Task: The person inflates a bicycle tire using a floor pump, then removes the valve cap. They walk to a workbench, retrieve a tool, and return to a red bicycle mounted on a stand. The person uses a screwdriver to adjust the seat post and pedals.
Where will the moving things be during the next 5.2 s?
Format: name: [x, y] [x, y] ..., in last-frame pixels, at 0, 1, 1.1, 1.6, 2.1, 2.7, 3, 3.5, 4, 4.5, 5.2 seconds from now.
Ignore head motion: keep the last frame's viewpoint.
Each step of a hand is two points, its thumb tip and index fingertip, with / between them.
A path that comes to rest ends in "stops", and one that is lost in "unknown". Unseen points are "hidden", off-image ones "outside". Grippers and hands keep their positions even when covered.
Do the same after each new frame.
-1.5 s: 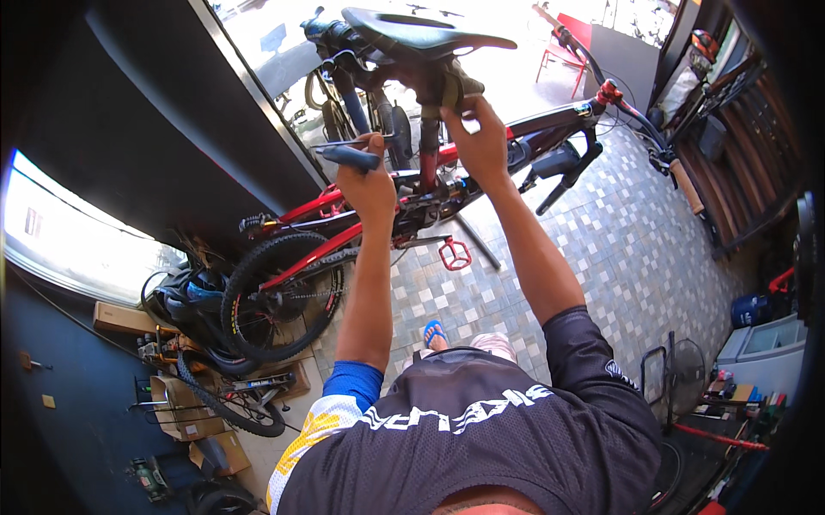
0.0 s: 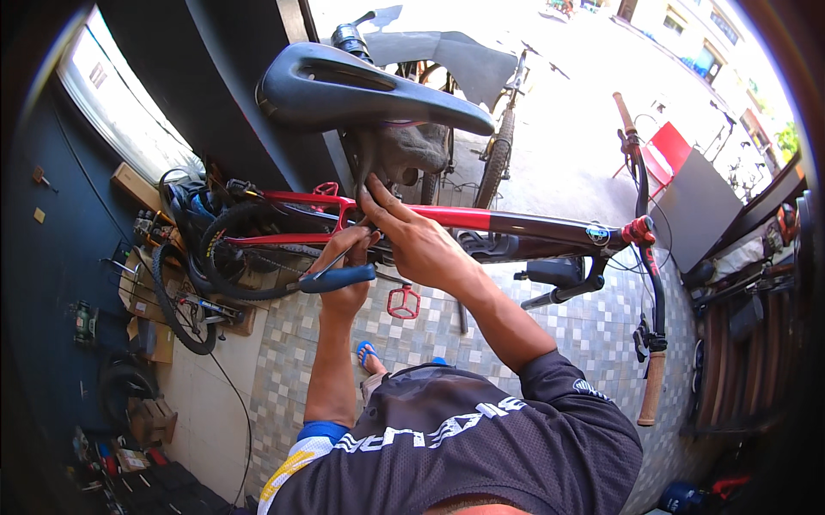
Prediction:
large blue T-handle hex wrench: [338, 277] [288, 236] [296, 230] [289, 223] [326, 235] [278, 243] [311, 295] [341, 308] [310, 302] [297, 302] [288, 312]
small blue T-handle hex wrench: hidden [336, 181] [336, 171] [324, 166] [347, 153] [325, 181] [369, 272] [397, 286] [386, 283] stops
left hand: [367, 238]/[366, 229] [313, 206]/[311, 201] [319, 198]/[316, 195] [311, 191]/[305, 188] [343, 192]/[334, 190] [299, 208]/[299, 207] [334, 281]/[336, 275] [356, 301]/[364, 302] [326, 295]/[333, 298] [313, 299]/[320, 304] [303, 307]/[310, 311]
right hand: [403, 241]/[364, 190] [365, 227]/[370, 179] [355, 235]/[357, 185] [409, 180]/[390, 182] [369, 165]/[362, 189] [372, 187]/[370, 203] [378, 284]/[364, 267] [388, 286]/[390, 285] [371, 287]/[386, 292] [372, 283]/[378, 288] [371, 285]/[388, 288]

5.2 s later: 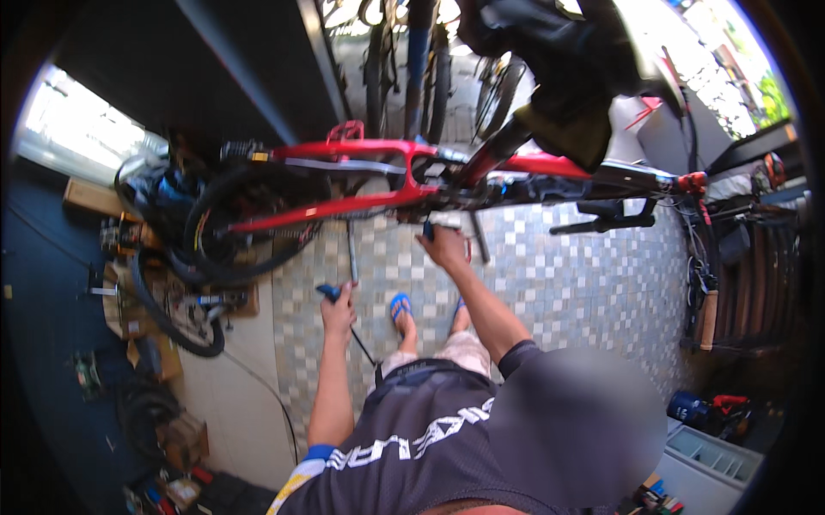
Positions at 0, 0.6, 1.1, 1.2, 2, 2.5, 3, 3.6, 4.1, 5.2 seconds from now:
large blue T-handle hex wrench: [330, 292] [356, 264] [351, 293] [341, 316] [358, 469] outside outside outside hidden outside
small blue T-handle hex wrench: [428, 230] [433, 241] [452, 266] [432, 281] [378, 422] outside outside outside outside outside
left hand: [348, 282]/[355, 284] [377, 265]/[375, 265] [368, 293]/[367, 293] [358, 314]/[358, 314] [362, 468]/[350, 464] outside outside outside outside outside
right hand: [416, 235]/[433, 235] [424, 238]/[428, 241] [451, 257]/[420, 262] [430, 278]/[414, 283] [381, 436]/[380, 420] outside outside outside outside outside

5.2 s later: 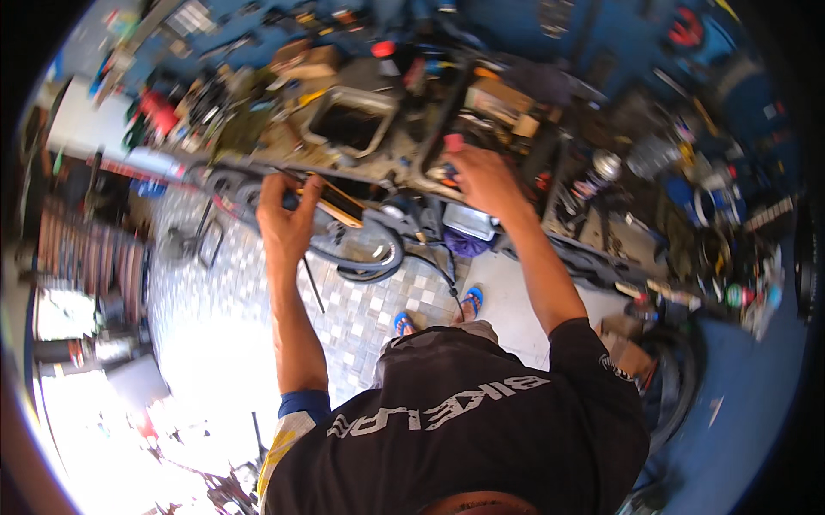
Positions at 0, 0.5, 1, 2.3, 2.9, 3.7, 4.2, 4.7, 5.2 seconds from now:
large blue T-handle hex wrench: [291, 201] [217, 378] [229, 456] [216, 490] [223, 492] [245, 478] stops
yellow and black folding hex key set: [335, 202] [236, 372] [233, 442] [207, 479] [216, 477] [229, 472] [237, 470] stops
left hand: [317, 179]/[300, 189] [216, 361]/[220, 365] [220, 444]/[223, 444] [210, 478]/[212, 483] [216, 486]/[219, 486] [232, 478]/[234, 474] [240, 476]/[241, 472] [239, 478]/[241, 474] [242, 484]/[246, 480]
right hand: [460, 180]/[448, 156] [259, 384]/[247, 358] [241, 439]/[245, 433] [207, 480]/[214, 481] [217, 481]/[225, 480] [229, 478]/[234, 474] [235, 476]/[240, 473] stops

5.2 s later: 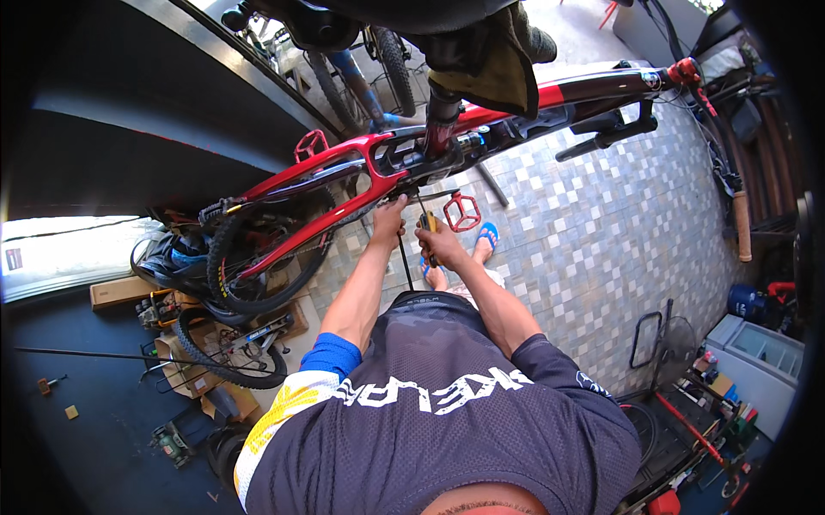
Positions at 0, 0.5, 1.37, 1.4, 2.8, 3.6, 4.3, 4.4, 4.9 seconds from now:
large blue T-handle hex wrench: [402, 251] [404, 257] [399, 265] [399, 265] [417, 248] [417, 247] [361, 304] [345, 331] [371, 409]
yellow and black folding hex key set: [428, 233] [430, 228] [433, 231] [433, 231] [432, 225] [430, 223] [454, 250] [467, 265] [519, 348]
left hand: [404, 192]/[408, 200] [407, 196]/[407, 200] [410, 209]/[407, 195] [411, 210]/[408, 196] [419, 189]/[425, 195] [418, 190]/[427, 194] [372, 256]/[375, 255] [359, 286]/[359, 285] [382, 379]/[380, 379]
right hand: [418, 230]/[420, 224] [419, 232]/[430, 224] [421, 233]/[431, 224] [422, 233]/[432, 224] [426, 228]/[434, 217] [431, 212]/[430, 223] [451, 250]/[458, 256] [465, 263]/[472, 268] [515, 349]/[518, 354]

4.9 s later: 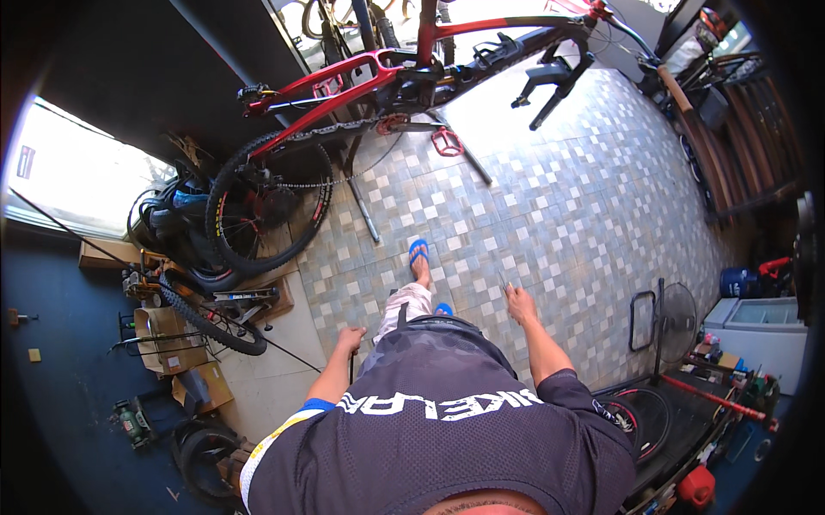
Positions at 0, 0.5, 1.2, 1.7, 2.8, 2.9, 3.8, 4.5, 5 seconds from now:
large blue T-handle hex wrench: [352, 364] [372, 391] [406, 432] outside outside outside outside [384, 504] [415, 411]
yellow and black folding hex key set: [511, 290] [503, 373] [476, 497] outside outside outside hidden hidden hidden
dark grey-purple rag: hidden hidden hidden hidden outside outside outside [379, 509] [400, 456]
left hand: [366, 327]/[364, 330] [386, 318]/[383, 313] [459, 432]/[458, 427] outside outside outside outside [380, 500]/[389, 499] [409, 422]/[426, 415]
right hand: [507, 285]/[511, 296] [499, 373]/[499, 379] [471, 501]/[480, 503] outside outside outside outside [394, 510]/[409, 499] [418, 442]/[411, 441]

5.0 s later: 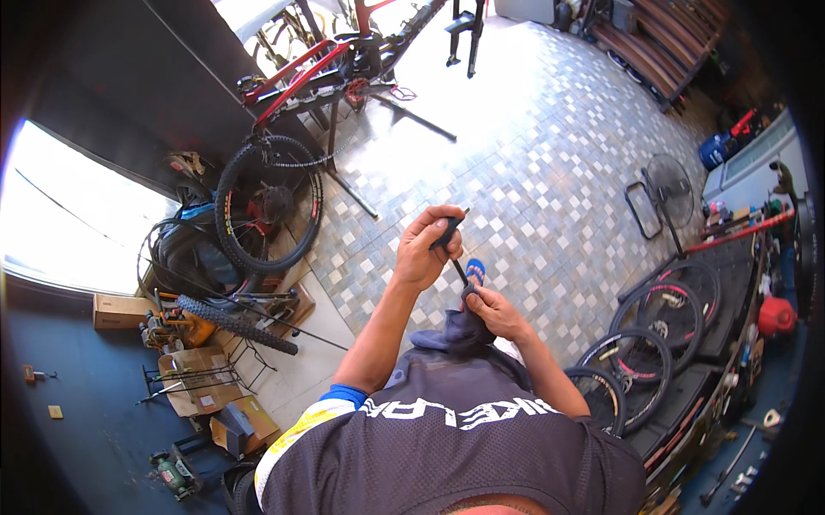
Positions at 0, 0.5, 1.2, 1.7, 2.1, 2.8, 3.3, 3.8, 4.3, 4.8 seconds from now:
large blue T-handle hex wrench: [446, 233] [532, 92] [433, 48] [409, 59] [402, 81] [413, 90] [413, 102] [428, 104] [436, 122] [448, 120]
dark grey-purple rag: [456, 330] [505, 154] [432, 99] [435, 93] [428, 84] [417, 120] [419, 123] [445, 121] [472, 132] [482, 127]
red pedal on black crank arm: [402, 93] [402, 93] [402, 93] [402, 93] [402, 93] [378, 115] [353, 154] [348, 160] [344, 126] [359, 105]
bicycle chain: [299, 165] [299, 165] [319, 137] [319, 127] [340, 113] [338, 135] [322, 150] [315, 178] [289, 138] [289, 138]
left hand: [440, 220]/[453, 206] [421, 125]/[421, 130] [347, 96]/[342, 91] [357, 86]/[354, 83] [379, 80]/[379, 80] [379, 114]/[377, 112] [384, 136]/[386, 138] [353, 178]/[353, 183] [332, 114]/[335, 130] [363, 105]/[342, 90]
right hand: [467, 294]/[462, 308] [511, 136]/[505, 133] [431, 76]/[433, 81] [422, 78]/[426, 82] [423, 85]/[421, 87] [421, 108]/[414, 110] [422, 111]/[420, 115] [444, 112]/[437, 115] [452, 122]/[468, 122] [465, 121]/[480, 120]

